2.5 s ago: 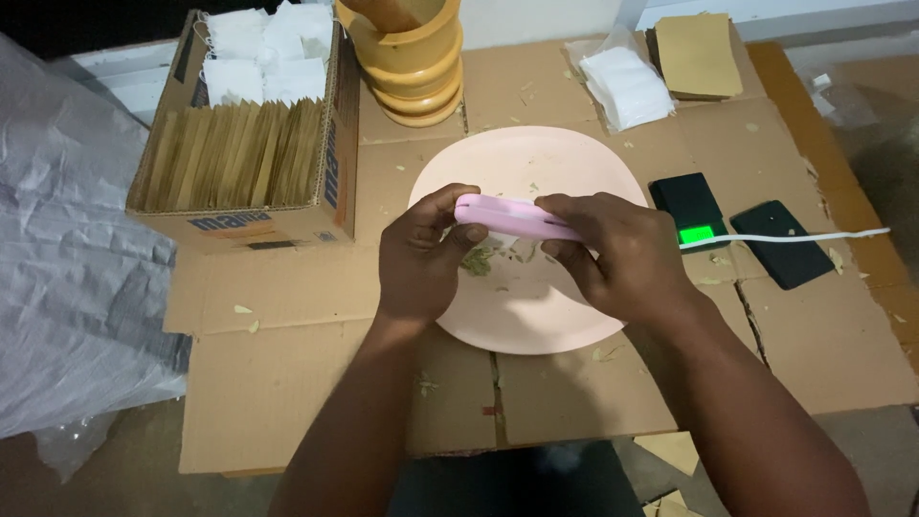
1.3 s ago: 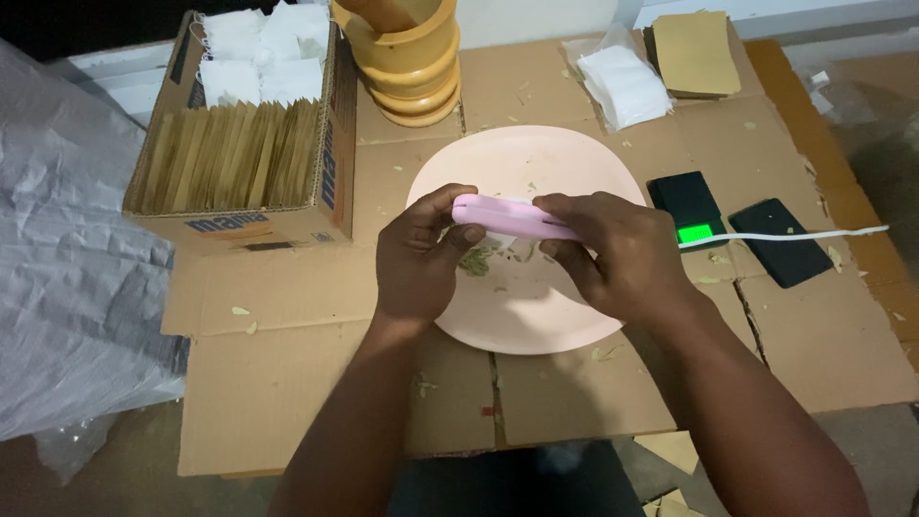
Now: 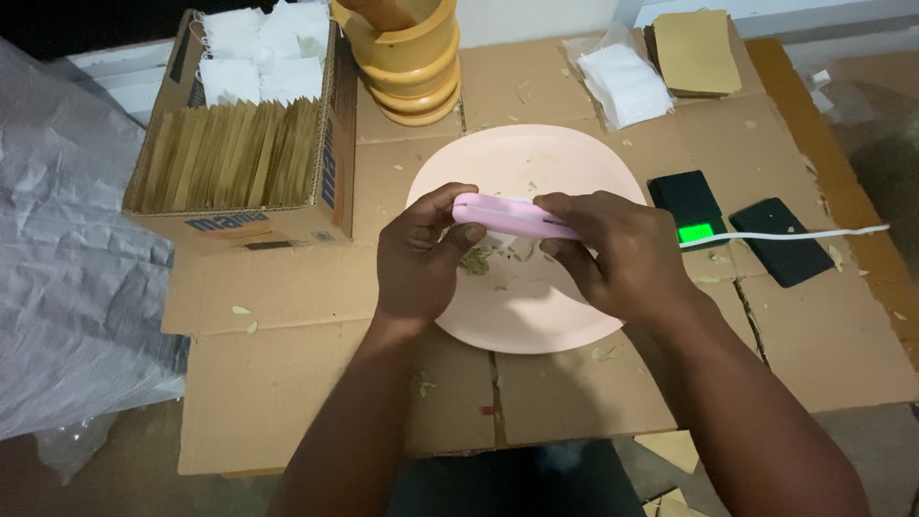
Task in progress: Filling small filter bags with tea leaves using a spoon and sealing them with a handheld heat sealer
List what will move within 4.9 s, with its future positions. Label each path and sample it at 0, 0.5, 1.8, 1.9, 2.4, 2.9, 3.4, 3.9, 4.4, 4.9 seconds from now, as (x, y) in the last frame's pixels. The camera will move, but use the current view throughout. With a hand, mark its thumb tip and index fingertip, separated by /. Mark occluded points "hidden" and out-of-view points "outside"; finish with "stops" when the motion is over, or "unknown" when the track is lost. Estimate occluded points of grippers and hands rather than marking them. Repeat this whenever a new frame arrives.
pink handheld heat sealer: (544, 223) (555, 212) (743, 150) stops
white filled tea filter bag: (498, 240) (500, 225) (490, 211) (493, 214) (481, 293) (467, 338) stops
small brown paper envelope: (696, 53) (696, 53) (696, 53) (696, 53) (696, 53) (696, 53) (696, 53) (690, 38) (521, 127) (452, 198)
left hand: (482, 225)/(470, 189) (488, 227)/(466, 171) (481, 215)/(469, 179) (482, 218)/(474, 181) (425, 194)/(439, 173) (421, 191)/(433, 174) (423, 192)/(431, 177) (427, 192)/(434, 176) (455, 205)/(421, 155) (454, 207)/(427, 171)
right hand: (546, 233)/(539, 203) (561, 229)/(557, 184) (622, 198)/(601, 159) (561, 211)/(546, 164) (503, 272)/(487, 249) (503, 285)/(486, 263) (693, 96)/(693, 65) (668, 129)/(702, 77) (605, 115)/(602, 93) (532, 194)/(543, 149)

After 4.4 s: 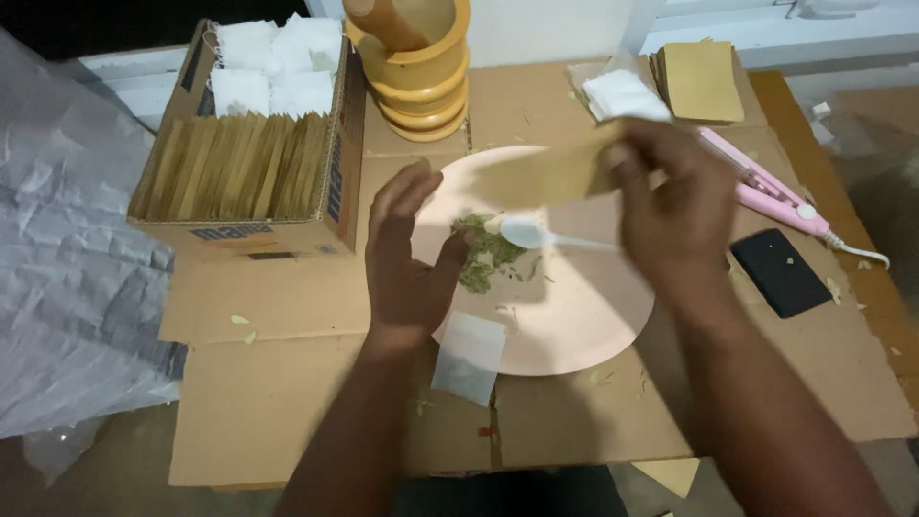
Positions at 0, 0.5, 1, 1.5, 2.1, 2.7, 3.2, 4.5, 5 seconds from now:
small brown paper envelope: (549, 171) (475, 231) (498, 235) (499, 247) (500, 240) (520, 239) (514, 237) (513, 248) (513, 280)
left hand: (467, 228)/(437, 179) (465, 229)/(441, 193) (512, 244)/(473, 185) (503, 251)/(491, 202) (475, 231)/(484, 204) (495, 240)/(497, 232) (478, 238)/(478, 232) (398, 218)/(430, 203) (479, 323)/(513, 214)
right hand: (618, 148)/(616, 127) (543, 221)/(555, 177) (529, 232)/(543, 191) (520, 236)/(531, 235) (510, 251)/(518, 239) (507, 254)/(534, 261) (510, 257)/(544, 256) (512, 246)/(504, 229) (534, 274)/(494, 210)

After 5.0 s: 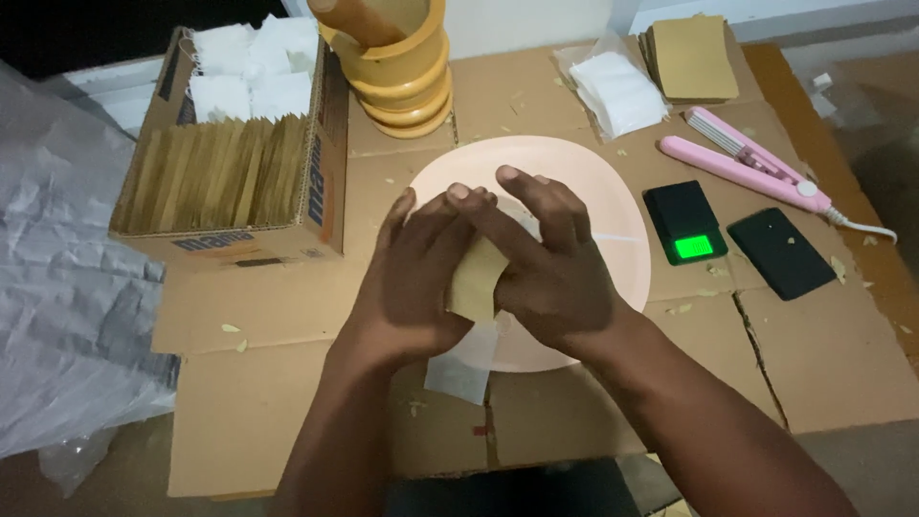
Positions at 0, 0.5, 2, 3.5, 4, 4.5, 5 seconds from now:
white filled tea filter bag: (461, 360) (461, 360) (461, 360) (461, 360) (457, 364) (498, 286) (510, 240)
small brown paper envelope: (474, 277) (447, 251) (469, 265) (405, 250) (409, 253) (411, 244) (426, 244)
left hand: (462, 319)/(489, 206) (449, 277)/(450, 189) (442, 300)/(470, 216) (421, 272)/(416, 198) (435, 271)/(422, 200) (424, 268)/(415, 192) (429, 272)/(430, 195)
right hand: (517, 265)/(467, 203) (497, 240)/(487, 272) (526, 260)/(528, 298) (451, 340)/(457, 304) (460, 354)/(445, 299) (506, 268)/(503, 256) (524, 216)/(520, 213)

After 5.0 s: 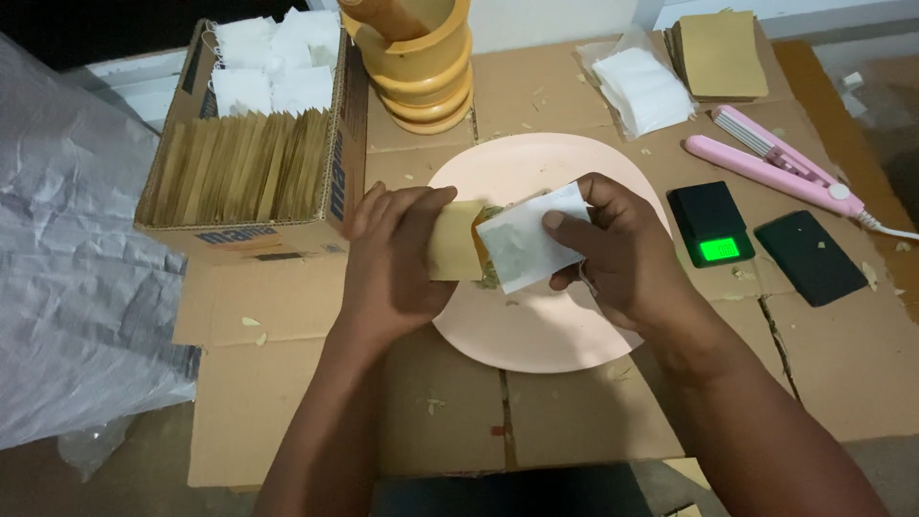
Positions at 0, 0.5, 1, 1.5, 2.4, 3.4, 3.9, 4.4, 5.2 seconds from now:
white filled tea filter bag: (534, 238) (539, 231) (543, 230) (539, 227) (535, 218) (525, 231) (527, 228) (536, 231) (542, 239)
small brown paper envelope: (448, 241) (459, 241) (462, 241) (464, 239) (471, 233) (478, 235) (483, 239) (491, 247) (498, 254)
left hand: (450, 270)/(454, 192) (455, 274)/(463, 190) (459, 274)/(461, 191) (461, 272)/(461, 191) (468, 271)/(461, 186) (475, 270)/(467, 183) (486, 265)/(478, 189) (494, 268)/(491, 196) (493, 274)/(502, 204)
right hand: (548, 215)/(544, 211) (550, 209)/(545, 207) (545, 207)/(546, 205) (526, 227)/(545, 218) (513, 238)/(535, 222) (534, 229)/(534, 225) (527, 240)/(535, 237) (513, 250)/(520, 240) (514, 266)/(512, 247)

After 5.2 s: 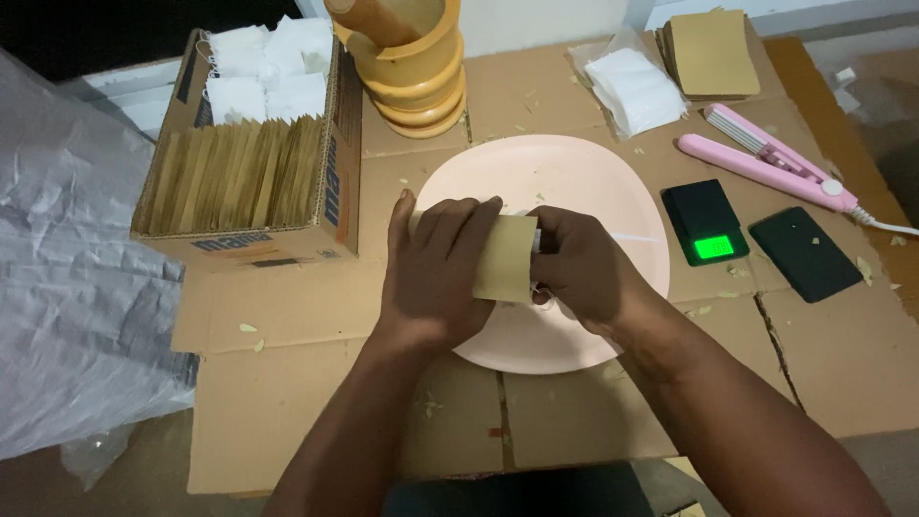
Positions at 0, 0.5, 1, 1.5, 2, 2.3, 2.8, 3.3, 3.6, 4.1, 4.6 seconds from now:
small brown paper envelope: (492, 257) (504, 263) (466, 253) (476, 274) (493, 225) (446, 249) (430, 248) (426, 249) (410, 243) (401, 242) (402, 242)
left hand: (488, 277)/(495, 207) (498, 284)/(510, 211) (479, 279)/(478, 203) (477, 300)/(500, 234) (440, 233)/(379, 152) (406, 213)/(394, 166) (378, 212)/(385, 158) (355, 216)/(390, 167) (330, 219)/(364, 170) (324, 212)/(362, 184) (325, 219)/(366, 183)
right hand: (508, 268)/(506, 250) (505, 272)/(506, 252) (540, 223)/(538, 198) (494, 285)/(498, 281) (532, 265)/(527, 234) (492, 260)/(479, 213) (501, 264)/(481, 207) (490, 273)/(464, 222) (484, 272)/(466, 268) (478, 257)/(456, 267) (456, 272)/(445, 268)

